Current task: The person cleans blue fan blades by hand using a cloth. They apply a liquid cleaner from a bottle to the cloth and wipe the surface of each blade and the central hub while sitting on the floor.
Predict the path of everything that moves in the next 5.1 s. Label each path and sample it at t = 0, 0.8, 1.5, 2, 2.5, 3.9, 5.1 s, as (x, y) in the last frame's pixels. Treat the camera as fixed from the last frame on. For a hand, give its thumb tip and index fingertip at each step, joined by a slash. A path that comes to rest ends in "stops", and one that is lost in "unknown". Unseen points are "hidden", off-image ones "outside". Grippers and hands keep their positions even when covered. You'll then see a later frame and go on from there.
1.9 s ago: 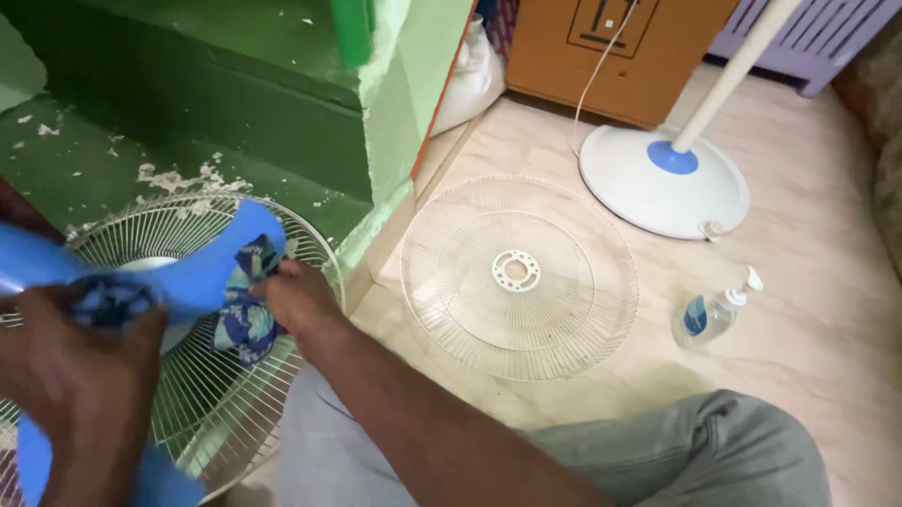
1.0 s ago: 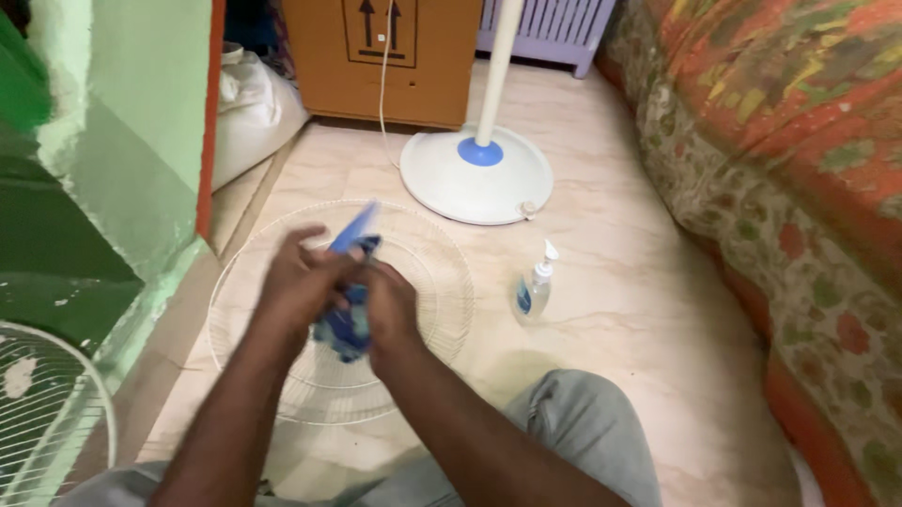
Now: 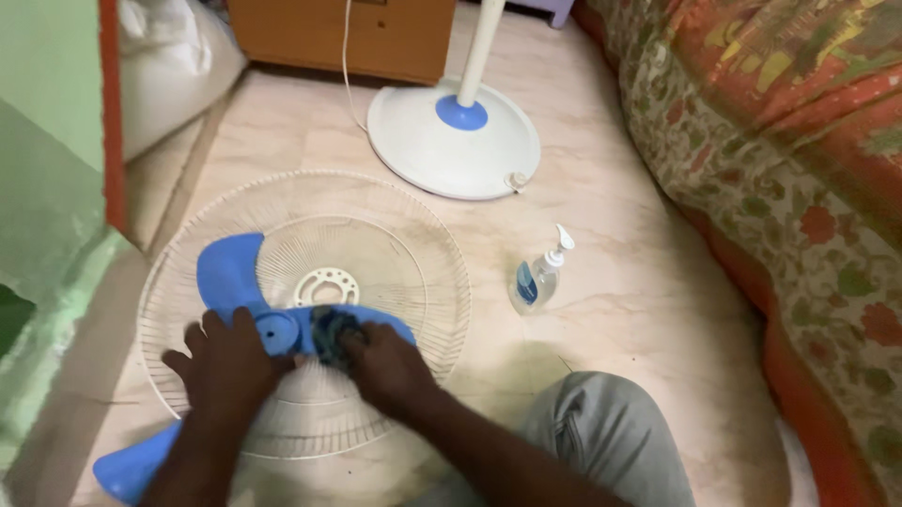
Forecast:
blue three-blade fan propeller: (273, 334) (324, 308) (323, 309) stops
dark blue-green patterned cloth: (335, 338) (372, 302) (421, 277) (367, 299) (356, 272) (405, 267) (338, 283)
left hand: (293, 368)/(242, 328) (335, 341)/(292, 308) (338, 343)/(296, 305) (327, 347)/(290, 278) (347, 366)/(324, 294) (347, 367)/(312, 299) (344, 366)/(315, 300)
right hand: (359, 367)/(341, 344) (377, 327)/(373, 305) (410, 300)/(420, 287) (375, 321)/(366, 302) (351, 295)/(350, 279) (400, 282)/(401, 280) (350, 307)/(339, 286)

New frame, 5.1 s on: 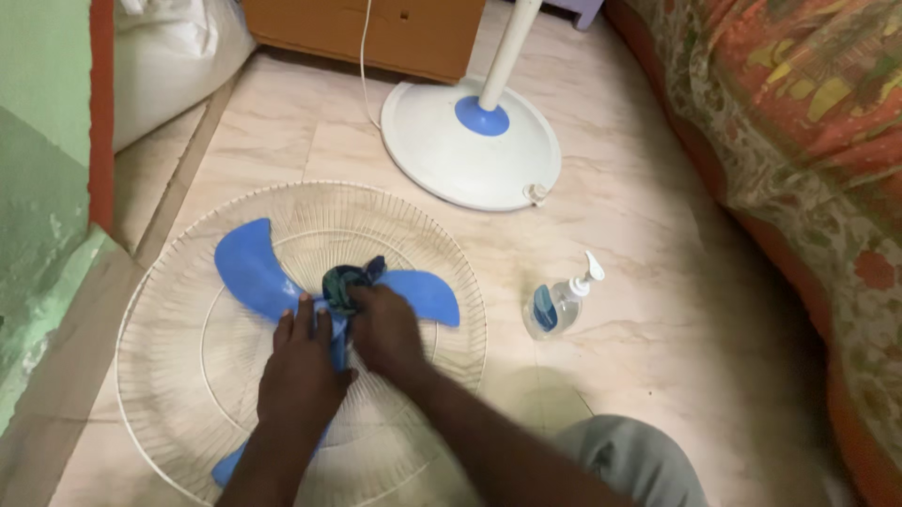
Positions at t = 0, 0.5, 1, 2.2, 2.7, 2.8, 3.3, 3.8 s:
dark blue-green patterned cloth: (350, 289) (347, 286) (355, 284) (423, 290) (426, 289) (448, 285) (442, 282) (441, 282)
right hand: (361, 315)/(350, 292) (363, 312)/(354, 292) (362, 307)/(360, 286) (434, 303)/(427, 290) (437, 292)/(428, 295) (437, 296)/(449, 297) (435, 297)/(444, 291) (441, 297)/(443, 281)

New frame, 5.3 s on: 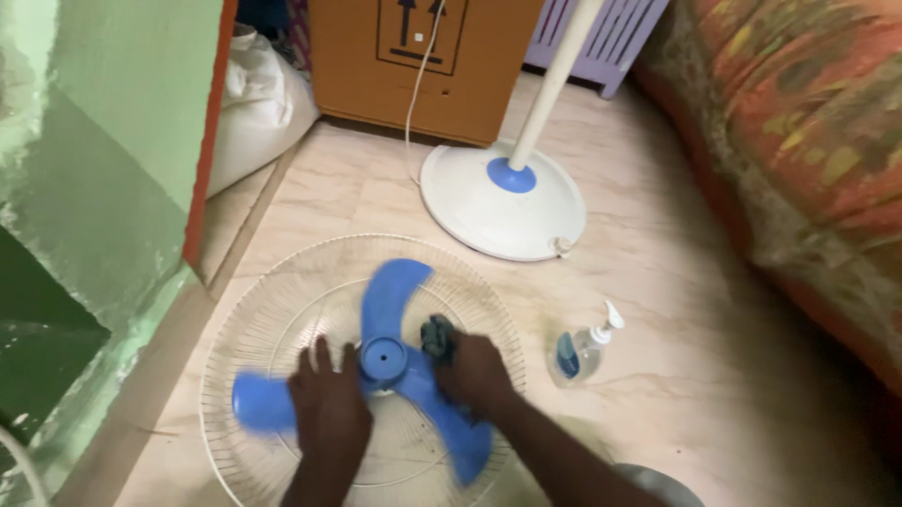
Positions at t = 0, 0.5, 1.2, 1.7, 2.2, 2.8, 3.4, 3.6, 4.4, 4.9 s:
blue three-blade fan propeller: (383, 359) (377, 380) (381, 371) (380, 375) (381, 375) (377, 376) (377, 376) (376, 375) (370, 374) (366, 374)
dark blue-green patterned cloth: (440, 342) (465, 341) (452, 330) (433, 334) (430, 337) (409, 337) (426, 346) (465, 329) (447, 354) (447, 360)
left hand: (347, 405)/(345, 344) (394, 416)/(380, 342) (395, 407)/(380, 345) (395, 407)/(379, 342) (397, 409)/(380, 343) (394, 411)/(376, 345) (389, 409)/(373, 353) (391, 406)/(376, 344) (385, 407)/(367, 349) (382, 404)/(366, 344)
right hand: (438, 367)/(439, 346) (474, 378)/(469, 344) (447, 345)/(450, 337) (423, 361)/(432, 342) (430, 361)/(430, 344) (409, 365)/(413, 339) (444, 367)/(435, 347) (458, 355)/(466, 343) (456, 359)/(449, 368) (451, 380)/(453, 367)

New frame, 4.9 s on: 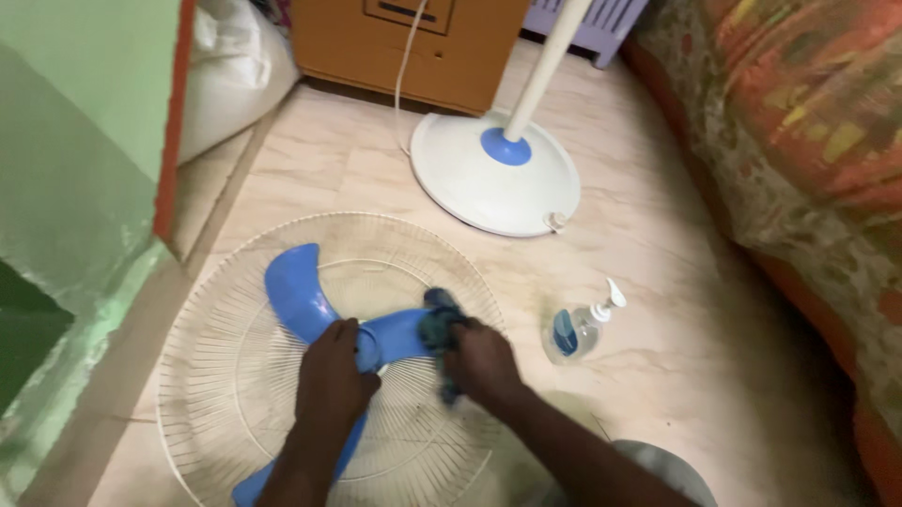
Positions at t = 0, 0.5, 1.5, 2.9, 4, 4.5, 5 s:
blue three-blade fan propeller: (357, 348) (358, 349) (351, 363) (364, 365) stops
dark blue-green patterned cloth: (441, 334) (449, 328) (428, 393) (435, 316) (443, 298) (413, 308) (389, 318)
left hand: (373, 378)/(356, 316) (374, 381)/(355, 320) (378, 386)/(347, 339) (392, 397)/(368, 320) (396, 399)/(370, 323) (394, 401)/(368, 326) (395, 400)/(372, 338)
right hand: (445, 354)/(447, 341) (454, 351)/(454, 344) (416, 403)/(418, 378) (444, 345)/(437, 330) (437, 319)/(439, 319) (414, 335)/(411, 324) (396, 358)/(394, 330)

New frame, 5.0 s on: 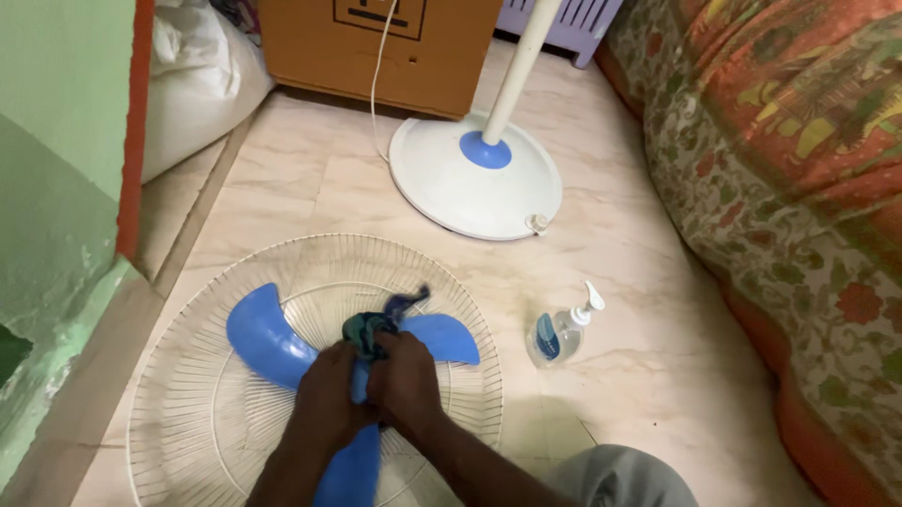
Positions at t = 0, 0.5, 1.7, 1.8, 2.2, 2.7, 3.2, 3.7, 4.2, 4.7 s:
dark blue-green patterned cloth: (374, 331) (380, 339) (412, 346) (386, 338) (440, 321) (439, 327) (431, 329) (410, 328) (401, 323) (378, 333)
right hand: (380, 372)/(379, 343) (391, 371)/(386, 346) (413, 369)/(418, 335) (405, 364)/(402, 327) (435, 334)/(440, 321) (420, 349)/(423, 342) (418, 351)/(425, 342) (398, 358)/(403, 346) (387, 358)/(396, 342) (379, 363)/(386, 351)

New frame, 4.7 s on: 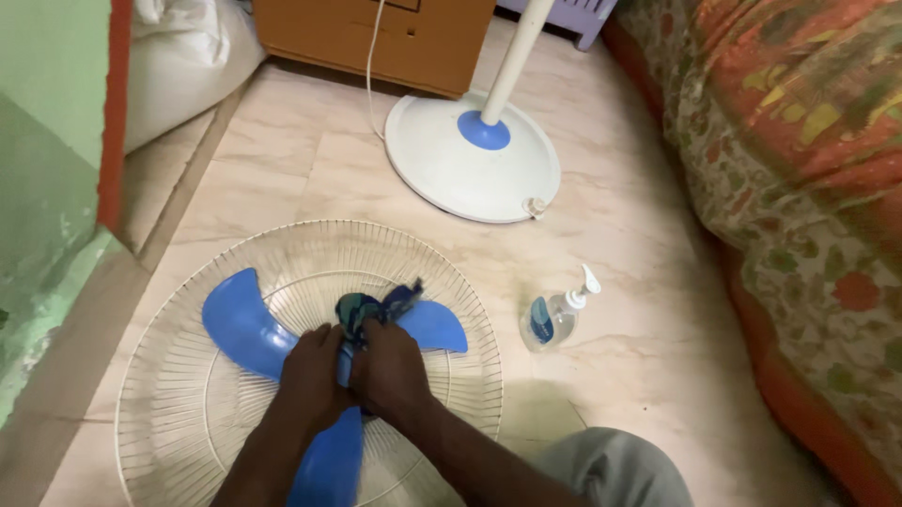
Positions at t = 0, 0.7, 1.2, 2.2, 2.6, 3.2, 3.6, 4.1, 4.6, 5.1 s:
blue three-blade fan propeller: (331, 366) (330, 362) (336, 365) (342, 366) (324, 354) (323, 356) (316, 353) (365, 360) (324, 362) (324, 362)
dark blue-green patterned cloth: (366, 314) (438, 313) (441, 310) (409, 346) (431, 352) (437, 337) (443, 339) (444, 365) (433, 336) (409, 351)
clear pump bottle of cleaner: (552, 318) (552, 318) (552, 318) (552, 318) (552, 318) (552, 318) (552, 318) (552, 318) (538, 303) (496, 330)
left hand: (364, 398)/(340, 324) (364, 397)/(339, 322) (368, 398)/(345, 324) (368, 414)/(350, 328) (346, 384)/(329, 321) (348, 386)/(328, 326) (343, 384)/(323, 331) (421, 391)/(395, 320) (425, 380)/(442, 319) (401, 360)/(389, 329)
right hand: (367, 345)/(376, 333) (428, 338)/(428, 332) (433, 335)/(439, 334) (417, 362)/(417, 331) (428, 364)/(438, 347) (423, 341)/(431, 337) (428, 351)/(437, 343) (489, 332)/(503, 293) (542, 319)/(575, 283) (525, 382)/(517, 269)

